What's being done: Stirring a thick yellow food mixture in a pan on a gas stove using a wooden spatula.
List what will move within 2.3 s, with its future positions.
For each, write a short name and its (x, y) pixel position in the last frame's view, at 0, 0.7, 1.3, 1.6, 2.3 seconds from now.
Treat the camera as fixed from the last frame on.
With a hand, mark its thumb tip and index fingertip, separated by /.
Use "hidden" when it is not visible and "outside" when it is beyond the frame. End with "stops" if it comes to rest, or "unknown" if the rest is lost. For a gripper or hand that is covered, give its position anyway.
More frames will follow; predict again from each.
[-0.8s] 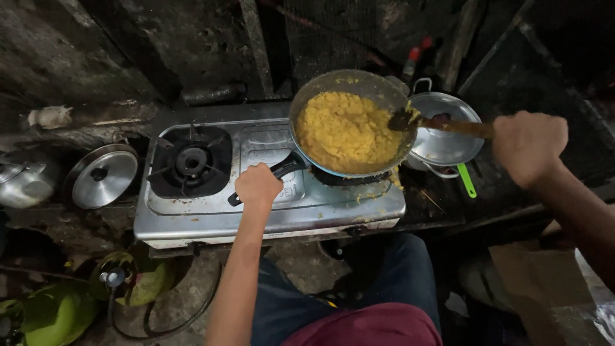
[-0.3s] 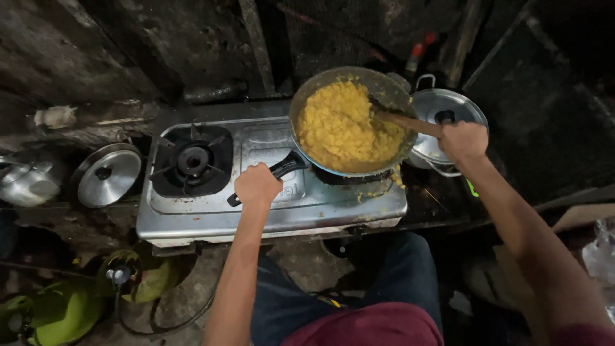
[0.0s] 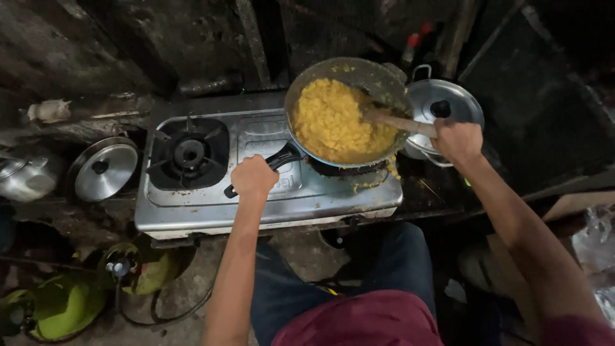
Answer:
wooden spatula: (402, 124) (433, 109) (372, 158) (368, 163) (357, 148)
right hand: (435, 135)/(443, 129) (503, 99)/(507, 109) (396, 182)/(406, 182) (390, 183)/(400, 192) (379, 192)/(383, 205)

